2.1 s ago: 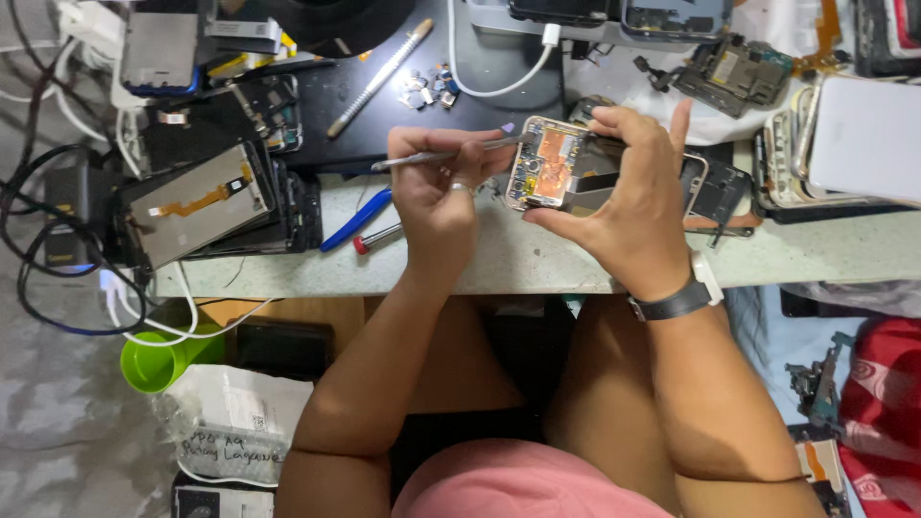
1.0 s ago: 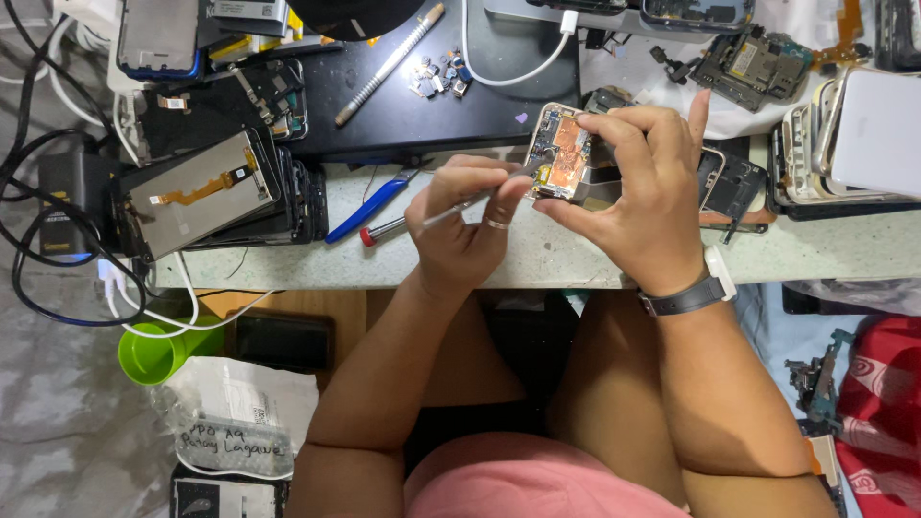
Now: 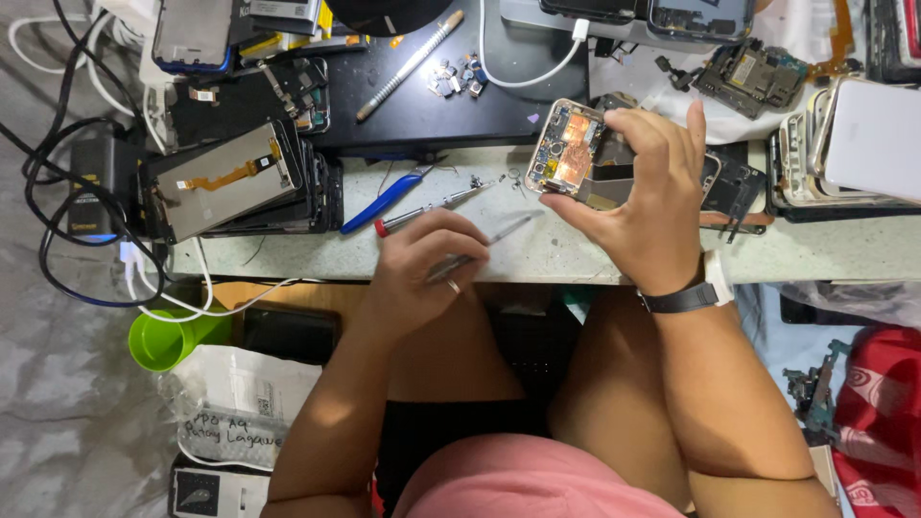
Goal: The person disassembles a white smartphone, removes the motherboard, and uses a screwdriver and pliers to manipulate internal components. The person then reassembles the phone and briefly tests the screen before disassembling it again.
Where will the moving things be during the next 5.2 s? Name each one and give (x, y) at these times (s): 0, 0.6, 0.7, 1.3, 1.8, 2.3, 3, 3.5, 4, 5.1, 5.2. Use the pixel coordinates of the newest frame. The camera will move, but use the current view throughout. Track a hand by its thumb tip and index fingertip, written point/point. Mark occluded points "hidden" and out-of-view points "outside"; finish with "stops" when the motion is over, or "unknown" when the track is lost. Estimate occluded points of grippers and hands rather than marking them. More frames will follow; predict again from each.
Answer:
opened white smartphone: (604, 160) (596, 175) (594, 172) (613, 120) (626, 138) (622, 156) (613, 164) (617, 169) (617, 171) (631, 167) (629, 163)
thin metal pry tool: (482, 246) (472, 244) (468, 246) (461, 191) (520, 159) (569, 193) (560, 208) (570, 212) (573, 212) (523, 173) (516, 160)
left hand: (481, 263)/(482, 250) (464, 261)/(463, 244) (467, 265)/(465, 245) (441, 217)/(439, 200) (528, 174)/(528, 168) (584, 179)/(593, 166) (586, 186)/(592, 171) (596, 187)/(591, 186) (609, 180)/(586, 187) (569, 159)/(567, 137) (554, 146)/(565, 130)
right hand: (546, 198)/(614, 119) (556, 219)/(593, 163) (573, 219)/(592, 156) (582, 145)/(638, 63) (674, 96)/(605, 55) (714, 56)/(647, 30) (704, 61)/(631, 49) (710, 73)/(637, 54) (708, 77)/(641, 57) (714, 64)/(642, 46) (716, 60)/(639, 36)

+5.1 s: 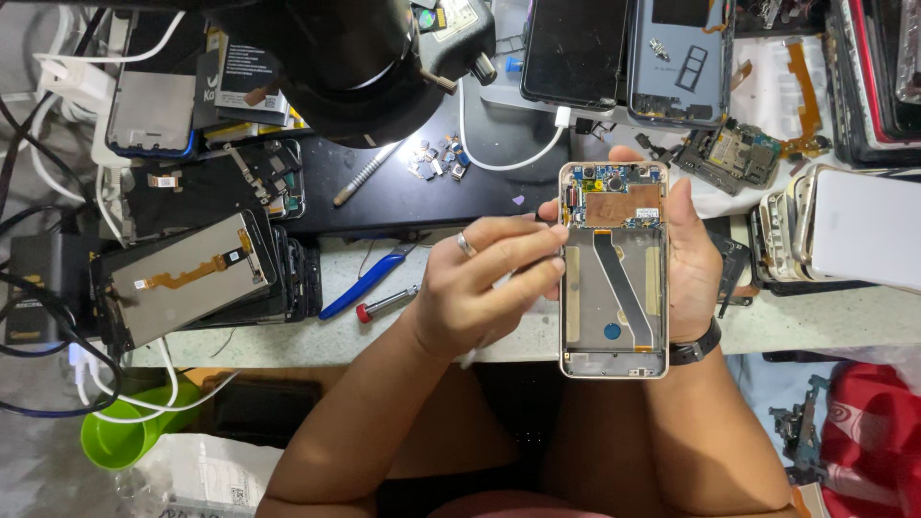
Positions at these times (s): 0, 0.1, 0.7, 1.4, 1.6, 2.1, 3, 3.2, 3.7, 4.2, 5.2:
opened white smartphone: (614, 269) (614, 270) (605, 267) (597, 274) stops
thin metal pry tool: (511, 292) (503, 279) (474, 229) (462, 220) (461, 204) (461, 210) (459, 216) (460, 215) (466, 211) (466, 217) (458, 205)
left hand: (556, 275)/(555, 260) (540, 261)/(552, 253) (521, 226)/(521, 221) (510, 216)/(506, 208) (503, 205)/(499, 197) (497, 211)/(490, 204) (501, 216)/(495, 208) (499, 215)/(492, 207) (509, 210)/(497, 201) (507, 210)/(496, 204) (495, 206)/(487, 202)
right hand: (691, 179)/(619, 152) (694, 179)/(618, 149) (682, 179)/(609, 152) (673, 188)/(598, 161) (673, 190)/(601, 160) (676, 191)/(598, 169) (673, 193)/(596, 169) (672, 191)/(593, 168) (667, 180)/(588, 161) (665, 184)/(585, 164) (668, 190)/(584, 170)

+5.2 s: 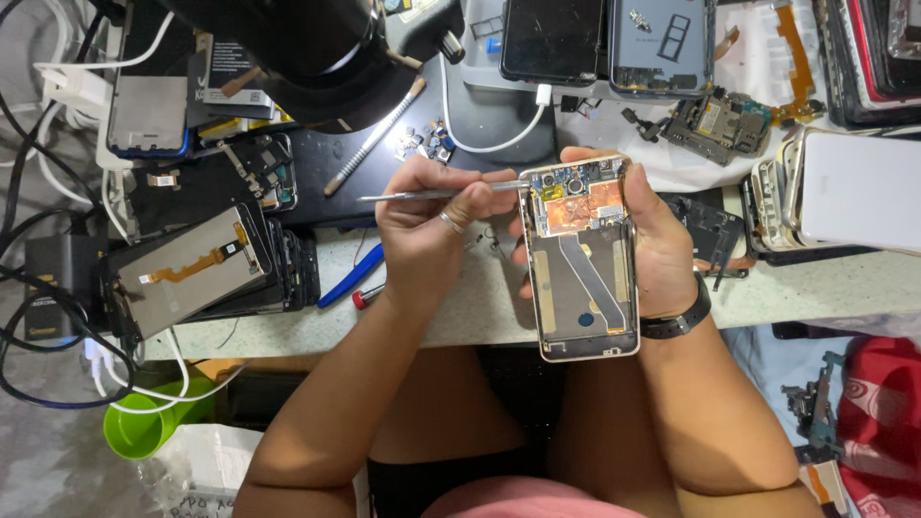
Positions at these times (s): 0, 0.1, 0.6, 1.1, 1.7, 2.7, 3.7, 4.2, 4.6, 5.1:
thin metal pry tool: (443, 193) (446, 197) (444, 200) (447, 196) (445, 211) (495, 229) (498, 235) (496, 237) (493, 227) (508, 229)
left hand: (480, 192)/(472, 188) (484, 196)/(473, 190) (487, 196)/(479, 194) (481, 194)/(470, 190) (427, 223)/(445, 214) (556, 244)/(528, 179) (552, 239)/(530, 171) (554, 242)/(528, 175) (557, 243)/(535, 170) (550, 231)/(530, 160)
right hand: (649, 166)/(566, 152) (648, 164)/(566, 155) (650, 161)/(566, 151) (651, 165)/(565, 153) (673, 152)/(586, 140) (641, 169)/(554, 168) (652, 164)/(557, 165) (646, 163)/(555, 167) (649, 169)/(559, 159) (644, 187)/(559, 149)

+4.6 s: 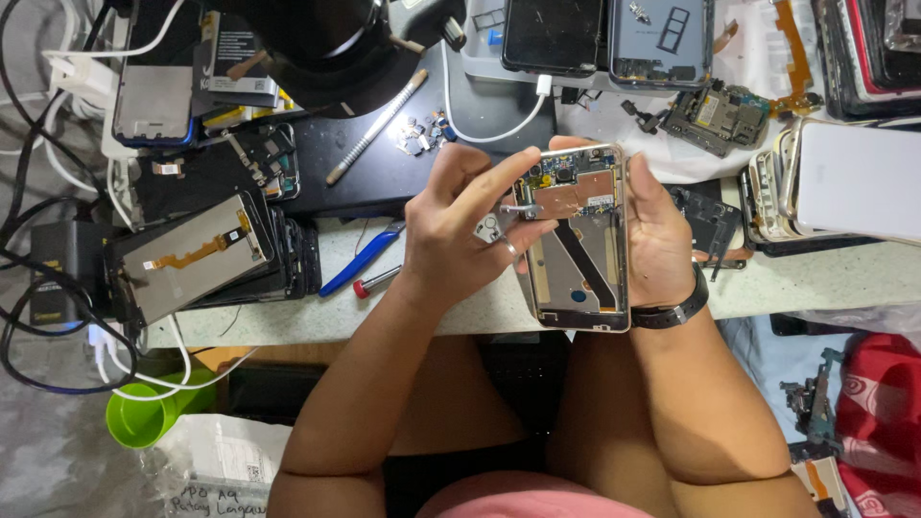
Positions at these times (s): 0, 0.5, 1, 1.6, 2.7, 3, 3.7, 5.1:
opened white smartphone: (574, 237) (582, 232) (566, 247) (662, 206) (655, 215) (655, 217) (639, 229) (616, 206)
thin metal pry tool: (492, 210) (508, 212) (505, 231) (496, 212) hidden hidden hidden hidden
left hand: (556, 227)/(534, 152) (549, 215)/(529, 143) (517, 200)/(537, 167) (536, 230)/(509, 193) (492, 244)/(490, 246) (484, 234)/(477, 240) (563, 188)/(579, 177) (596, 188)/(557, 84)
right hand: (648, 153)/(559, 145) (642, 169)/(559, 134) (584, 244)/(546, 145) (755, 187)/(651, 127) (772, 164)/(619, 155) (767, 166)/(630, 151) (720, 175)/(664, 123) (638, 184)/(687, 120)

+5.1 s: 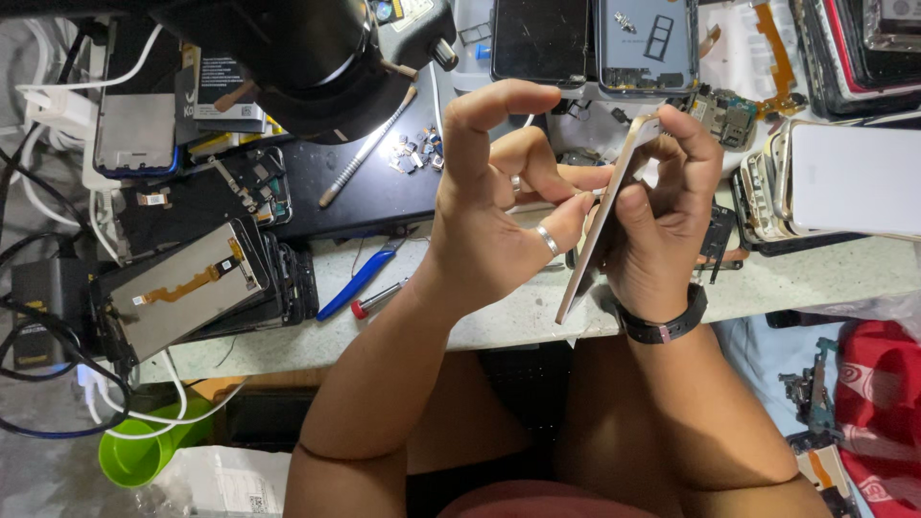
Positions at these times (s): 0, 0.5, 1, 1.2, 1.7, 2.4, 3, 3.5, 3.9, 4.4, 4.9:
left hand: (584, 201)/(538, 101) (575, 200)/(534, 105) (608, 174)/(592, 149) (608, 175)/(603, 164) (602, 180)/(590, 170) (594, 178)/(595, 169) (582, 194)/(592, 182) (587, 178)/(601, 163) (586, 174)/(594, 170) (587, 175)/(591, 169) (591, 180)/(589, 171)
right hand: (625, 193)/(669, 126) (599, 197)/(659, 129) (620, 186)/(682, 114) (644, 174)/(674, 115) (653, 184)/(675, 135) (644, 183)/(658, 138) (639, 193)/(660, 145) (643, 177)/(661, 135) (651, 183)/(662, 128) (651, 182)/(664, 126) (655, 184)/(673, 134)

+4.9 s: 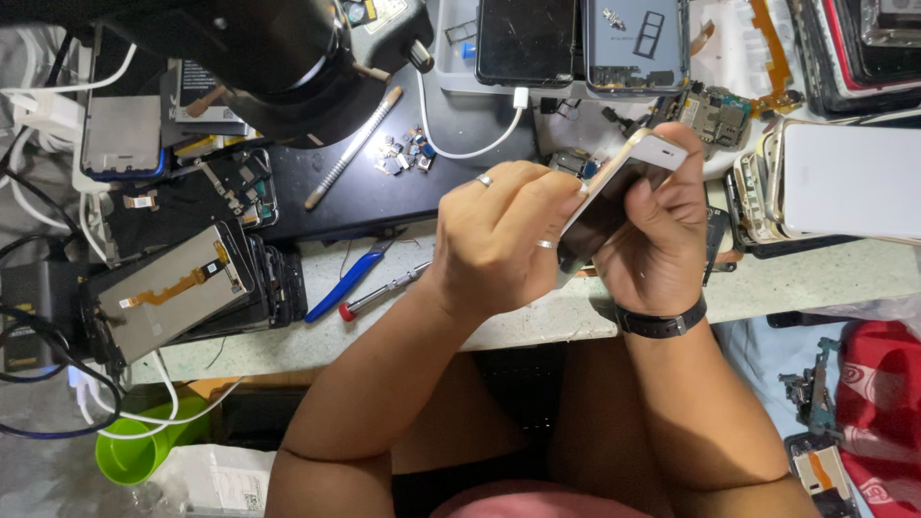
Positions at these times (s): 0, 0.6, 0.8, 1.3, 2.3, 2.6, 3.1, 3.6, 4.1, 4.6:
opened white smartphone: (606, 213) (604, 213) (604, 207) (585, 217) (653, 251) (646, 240) (634, 234) (597, 235) (585, 234) (589, 242)
left hand: (574, 189)/(571, 180) (547, 214)/(564, 196) (551, 210)/(569, 192) (569, 181)/(564, 172) (588, 181)/(574, 177) (589, 190)/(613, 185) (619, 211)/(629, 140) (598, 184)/(585, 142) (580, 180)/(561, 173) (571, 162)/(572, 165)
right hand: (642, 191)/(661, 140) (620, 200)/(648, 153) (626, 187)/(647, 144) (628, 181)/(646, 134) (736, 169)/(663, 138) (764, 162)/(637, 131) (718, 139)/(639, 145) (694, 154)/(607, 150) (618, 185)/(621, 170) (637, 177)/(619, 166)

